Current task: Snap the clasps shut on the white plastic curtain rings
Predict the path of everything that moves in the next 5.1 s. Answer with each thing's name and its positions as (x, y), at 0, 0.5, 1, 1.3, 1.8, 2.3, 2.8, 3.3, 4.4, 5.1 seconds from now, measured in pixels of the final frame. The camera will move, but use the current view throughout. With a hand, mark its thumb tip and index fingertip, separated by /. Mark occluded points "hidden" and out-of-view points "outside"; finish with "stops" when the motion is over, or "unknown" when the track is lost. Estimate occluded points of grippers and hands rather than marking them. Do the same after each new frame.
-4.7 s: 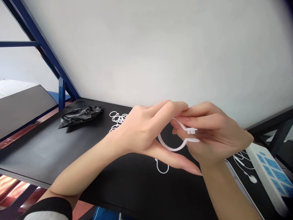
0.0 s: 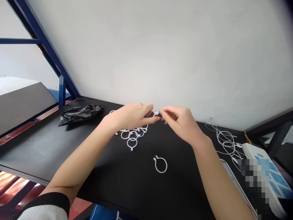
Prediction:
white plastic curtain ring: (152, 114) (144, 126) hidden hidden hidden hidden hidden hidden hidden hidden
white plastic curtain ring: (161, 165) (161, 164) (159, 111) (169, 118) (161, 119) (158, 124) (155, 126) (152, 122) (144, 115) (154, 126)
left hand: (160, 118)/(147, 118) (141, 133)/(141, 125) (154, 105)/(156, 104) (183, 137)/(174, 115) (183, 130)/(169, 121) (183, 142)/(163, 126) (179, 140)/(157, 128) (200, 155)/(167, 124) (171, 142)/(160, 115) (190, 189)/(164, 121)
right hand: (162, 113)/(160, 119) (163, 162)/(157, 154) (166, 109)/(163, 110) (179, 114)/(181, 113) (176, 121)/(180, 115) (177, 128)/(172, 123) (168, 130)/(171, 121) (168, 132)/(172, 125) (167, 125)/(171, 118) (178, 129)/(177, 136)

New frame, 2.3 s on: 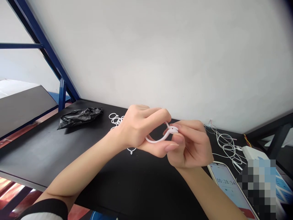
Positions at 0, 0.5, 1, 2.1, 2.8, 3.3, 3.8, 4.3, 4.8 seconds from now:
white plastic curtain ring: (157, 130) (155, 131) (152, 128) (144, 121) (154, 132) (155, 131) (155, 131) (151, 121) (116, 87)
left hand: (183, 148)/(162, 130) (178, 145)/(157, 133) (199, 163)/(167, 129) (171, 150)/(160, 120) (190, 197)/(164, 127) (190, 188)/(163, 129) (194, 179)/(166, 129) (184, 152)/(164, 118) (116, 77)/(122, 91)
right hand: (177, 133)/(171, 128) (168, 135)/(171, 127) (168, 137)/(172, 131) (166, 130)/(170, 124) (178, 135)/(176, 142) (180, 133)/(178, 141) (181, 133)/(179, 139) (172, 124)/(174, 125) (115, 145)/(119, 126)

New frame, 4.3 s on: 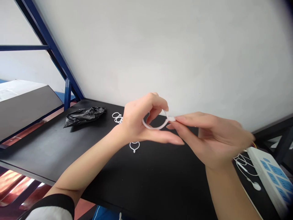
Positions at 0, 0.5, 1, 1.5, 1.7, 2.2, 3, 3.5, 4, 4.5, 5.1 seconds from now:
white plastic curtain ring: (156, 119) (124, 88) hidden hidden hidden hidden hidden hidden hidden hidden hidden
pile of white curtain rings: (120, 121) (120, 121) (133, 139) (153, 147) (151, 146) (150, 142) (152, 140) stops
bunch of white curtain rings: hidden hidden hidden hidden hidden hidden (135, 146) (139, 135) (141, 140) (146, 140) (144, 141)
left hand: (187, 149)/(168, 116) (120, 77)/(125, 90) unknown
right hand: (175, 123)/(178, 123) (119, 143)/(122, 125) (133, 145)/(135, 135) (151, 157)/(154, 147) (150, 155)/(152, 146) (149, 151)/(150, 150) (148, 154)/(148, 156) (150, 145)/(156, 144) (152, 144)/(157, 142) (151, 150)/(150, 136) (147, 151)/(147, 138)

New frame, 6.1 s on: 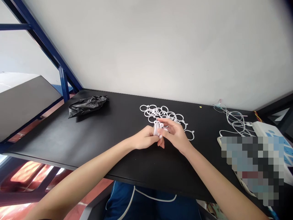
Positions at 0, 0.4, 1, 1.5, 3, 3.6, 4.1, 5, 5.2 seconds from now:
bunch of white curtain rings: (158, 128) (160, 132) (141, 114) (144, 116) (158, 127) (158, 133) (160, 141) (164, 160) (166, 169)
left hand: (159, 138)/(159, 147) (169, 140)/(169, 149) (142, 108)/(151, 110) (147, 111)/(153, 117) (167, 137)/(167, 141) (166, 145)/(170, 150) (165, 147)/(158, 163) (160, 168)/(159, 181) (160, 175)/(160, 191)
right hand: (157, 130)/(156, 121) (156, 129)/(153, 126) (149, 135)/(145, 125) (156, 134)/(154, 137) (156, 132)/(156, 115) (161, 125)/(152, 127) (170, 136)/(158, 135) (168, 175)/(166, 169) (167, 183)/(177, 172)

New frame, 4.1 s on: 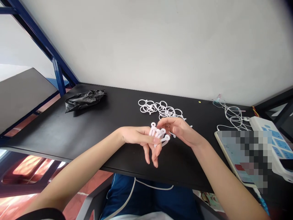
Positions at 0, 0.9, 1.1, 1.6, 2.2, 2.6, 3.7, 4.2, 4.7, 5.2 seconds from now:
bunch of white curtain rings: (158, 135) (162, 153) (163, 163) (165, 142) (113, 108) (109, 107) stops
bunch of white curtain rings: hidden hidden hidden hidden hidden hidden (179, 120) (163, 110) (151, 107) (155, 110)
left hand: (163, 141)/(156, 157) (158, 162)/(157, 174) (157, 168)/(158, 183) (166, 150)/(158, 162) (115, 111)/(108, 115) (153, 124)/(153, 120) (175, 125)/(173, 128) (163, 112)/(164, 115) (156, 107)/(158, 111) (162, 112)/(161, 115)
right hand: (168, 131)/(157, 129) (166, 168)/(164, 162) (165, 175)/(175, 165) (161, 157)/(164, 148) (183, 127)/(184, 124) (181, 134)/(180, 137) (183, 125)/(187, 128) (164, 118)/(162, 120) (165, 115)/(159, 113) (162, 115)/(163, 115)

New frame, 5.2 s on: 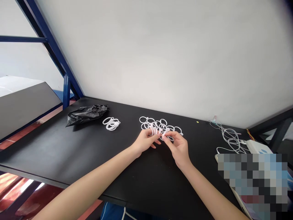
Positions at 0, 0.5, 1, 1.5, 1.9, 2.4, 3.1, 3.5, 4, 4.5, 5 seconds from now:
bunch of white curtain rings: (157, 131) (159, 135) (169, 143) (165, 157) (166, 164) (163, 161) (160, 155) (159, 167) (168, 166) (187, 210) (144, 143)
left hand: (164, 133)/(162, 136) (165, 139)/(168, 140) (176, 155)/(177, 158) (173, 162)/(181, 171) (173, 173)/(182, 180) (167, 175)/(175, 178) (165, 169)/(173, 174) (162, 183)/(166, 203) (168, 170)/(165, 184) (175, 217)/outside (146, 148)/(142, 154)
right hand: (164, 137)/(165, 136) (168, 136)/(167, 136) (165, 146)/(159, 137) (161, 155)/(150, 151) (161, 159)/(147, 154) (171, 172)/(156, 144) (169, 165)/(159, 146) (166, 180)/(158, 160) (170, 191)/(169, 170) outside (176, 142)/(174, 134)

